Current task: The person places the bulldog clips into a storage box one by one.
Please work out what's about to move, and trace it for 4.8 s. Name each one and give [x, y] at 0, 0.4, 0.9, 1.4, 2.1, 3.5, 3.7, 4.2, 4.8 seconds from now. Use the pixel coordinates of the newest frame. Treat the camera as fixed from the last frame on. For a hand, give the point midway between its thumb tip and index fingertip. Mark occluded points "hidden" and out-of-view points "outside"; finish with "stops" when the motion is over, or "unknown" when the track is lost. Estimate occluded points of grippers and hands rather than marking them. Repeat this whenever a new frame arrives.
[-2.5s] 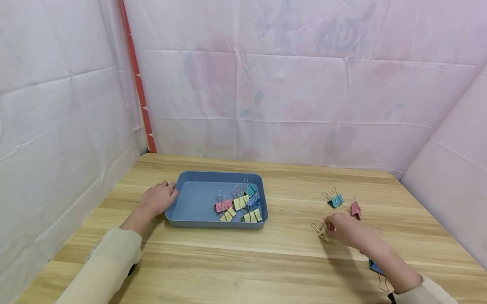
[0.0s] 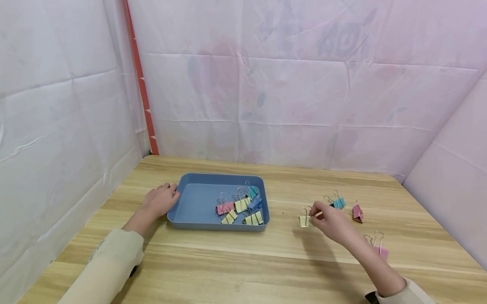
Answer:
yellow bulldog clip: [304, 221] [299, 217] [292, 213] [287, 210] [284, 208] [267, 202] [264, 200] [260, 199] [248, 199]
right hand: [320, 222] [314, 217] [307, 213] [303, 210] [300, 208] [282, 200] [278, 199] [272, 198] [260, 198]

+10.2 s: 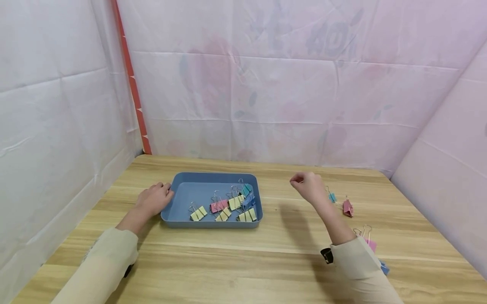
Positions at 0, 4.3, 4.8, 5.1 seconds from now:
teal bulldog clip: [333, 198] [309, 194] [306, 192] [303, 189]
right hand: [301, 183] [324, 192] [322, 189] unknown

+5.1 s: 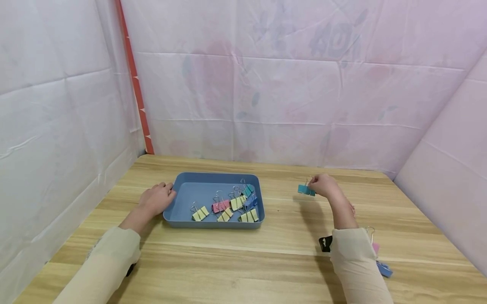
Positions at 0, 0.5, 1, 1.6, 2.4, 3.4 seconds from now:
teal bulldog clip: [305, 190] [302, 186] [296, 185] [290, 185] [274, 181] [255, 178]

